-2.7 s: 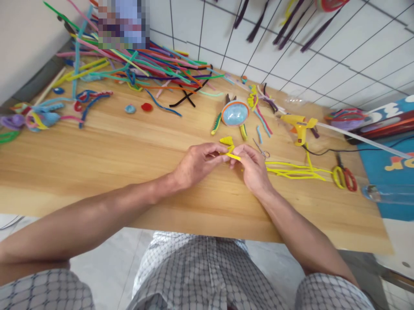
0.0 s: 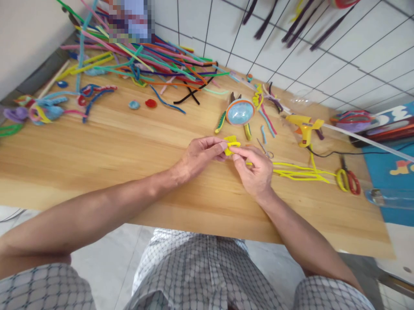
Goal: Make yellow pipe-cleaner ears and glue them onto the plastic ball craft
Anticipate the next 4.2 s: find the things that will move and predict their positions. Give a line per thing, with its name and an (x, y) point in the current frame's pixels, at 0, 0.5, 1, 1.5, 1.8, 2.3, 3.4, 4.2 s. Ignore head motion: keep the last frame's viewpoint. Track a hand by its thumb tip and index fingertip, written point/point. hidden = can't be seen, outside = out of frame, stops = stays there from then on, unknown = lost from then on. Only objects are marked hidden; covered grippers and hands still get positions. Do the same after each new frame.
yellow pipe-cleaner ear: (231, 147) (231, 149) (232, 152) (231, 154) (231, 153) (230, 154) (229, 157) (229, 153)
left hand: (233, 144)/(230, 148) (231, 145)/(227, 150) (234, 146)/(229, 152) (236, 152)/(227, 156) (235, 149)/(227, 152) (235, 150)/(227, 153) (234, 153)/(231, 157) (241, 160)/(234, 159)
right hand: (235, 154)/(227, 151) (231, 155)/(235, 153) (229, 154)/(237, 163) (229, 155)/(237, 164) (232, 152)/(237, 162) (231, 156)/(233, 156) (232, 155)/(229, 153) (233, 155)/(233, 155)

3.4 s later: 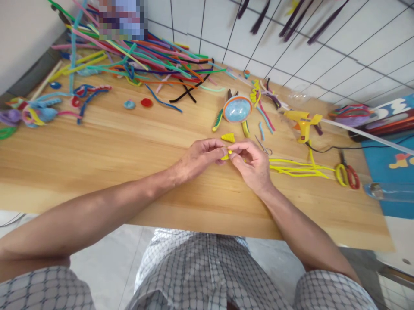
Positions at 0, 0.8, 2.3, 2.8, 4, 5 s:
left hand: (232, 151)/(228, 155) (238, 157)/(231, 157) (234, 151)/(230, 155) (235, 150)/(226, 155) (233, 151)/(231, 154) (223, 153)/(234, 150)
right hand: (229, 153)/(227, 150) (230, 153)/(230, 153) (230, 151)/(231, 150) (225, 153)/(232, 156) (232, 152)/(233, 153) (227, 154)/(230, 158)

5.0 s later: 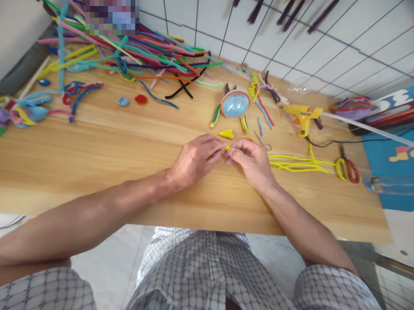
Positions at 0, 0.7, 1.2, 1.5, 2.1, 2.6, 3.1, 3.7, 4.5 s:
left hand: (221, 149)/(232, 147) (233, 146)/(227, 146) (236, 152)/(231, 151) (237, 151)/(230, 154) (227, 139)/(224, 150) (230, 144)/(222, 152) (229, 144)/(224, 149) (228, 150)/(222, 156) (233, 148)/(225, 150)
right hand: (225, 151)/(228, 155) (228, 142)/(232, 147) (227, 146)/(233, 153) (226, 146)/(233, 154) (227, 143)/(234, 152) (222, 151)/(229, 144) (224, 148)/(230, 144) (224, 150)/(228, 152) (223, 146)/(231, 152)

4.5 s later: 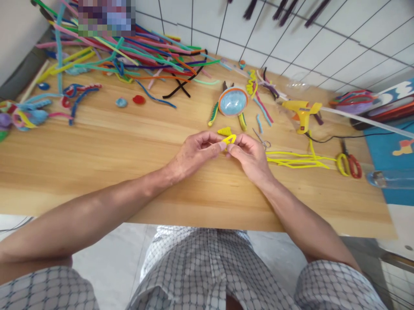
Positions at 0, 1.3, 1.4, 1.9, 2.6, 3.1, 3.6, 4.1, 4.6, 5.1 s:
yellow pipe-cleaner ear: (228, 141) (222, 142) (223, 142) (222, 143) (227, 138) (228, 133) (224, 130) (220, 126) (226, 129) (226, 129)
yellow pipe-cleaner ear: (224, 131) (224, 131) (224, 131) (224, 131) (224, 131) (224, 131) (227, 133) (239, 128) (229, 131) (228, 131)
left hand: (230, 145)/(223, 148) (230, 142)/(220, 144) (231, 145)/(221, 145) (228, 143)/(218, 146) (218, 136)/(214, 133) (212, 135)/(213, 133) (218, 134)/(219, 137) (222, 129)/(218, 133) (230, 139)/(228, 137) (233, 138)/(229, 140)
right hand: (221, 144)/(229, 149) (229, 147)/(227, 144) (228, 147)/(224, 144) (227, 147)/(227, 148) (236, 136)/(233, 127) (247, 131)/(242, 126) (227, 138)/(222, 130) (238, 129)/(239, 130) (229, 129)/(235, 132) (228, 129)/(232, 133)

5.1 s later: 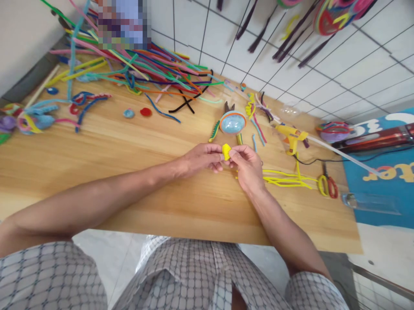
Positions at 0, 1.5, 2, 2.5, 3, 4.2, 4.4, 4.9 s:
yellow pipe cleaner: (298, 167) (298, 167) (298, 167) (298, 167) (298, 167) (296, 170) (296, 171) (240, 163)
left hand: (231, 159)/(227, 159) (223, 159)/(223, 159) (231, 158)/(224, 159) (223, 151)/(214, 158) (229, 157)/(216, 152) (225, 153)/(212, 149) (226, 154)/(215, 146) (223, 151)/(213, 149)
right hand: (228, 150)/(231, 153) (231, 155)/(232, 149) (233, 154)/(233, 152) (255, 149)/(251, 146) (219, 172)/(215, 168) (318, 175)/(309, 174) (314, 172)/(307, 172) (243, 172)/(243, 169)

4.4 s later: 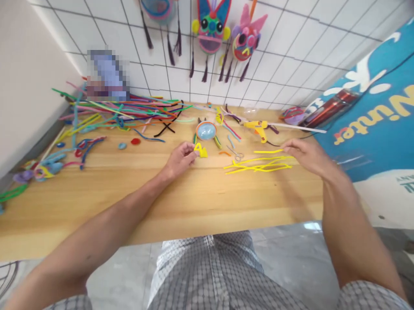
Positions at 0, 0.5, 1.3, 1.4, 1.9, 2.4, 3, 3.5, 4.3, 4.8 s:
yellow pipe cleaner: (268, 152) (219, 158) stops
yellow hot glue gun: (258, 127) (258, 127) (258, 127) (258, 127) (263, 118) (238, 151) stops
left hand: (204, 153)/(196, 151) (201, 151)/(195, 154) (193, 145)/(191, 148) (194, 146)/(192, 149) (196, 148)/(193, 151) (202, 155)/(199, 157) (202, 158)/(200, 161) stops
right hand: (284, 148)/(279, 150) (227, 166)/(226, 164) (270, 135)/(278, 130) (268, 136)/(276, 130) (261, 132)/(263, 128) (228, 157)/(232, 150) (231, 158)/(229, 152) (231, 159)/(229, 150) (231, 160)/(231, 155) (232, 160)/(231, 153)

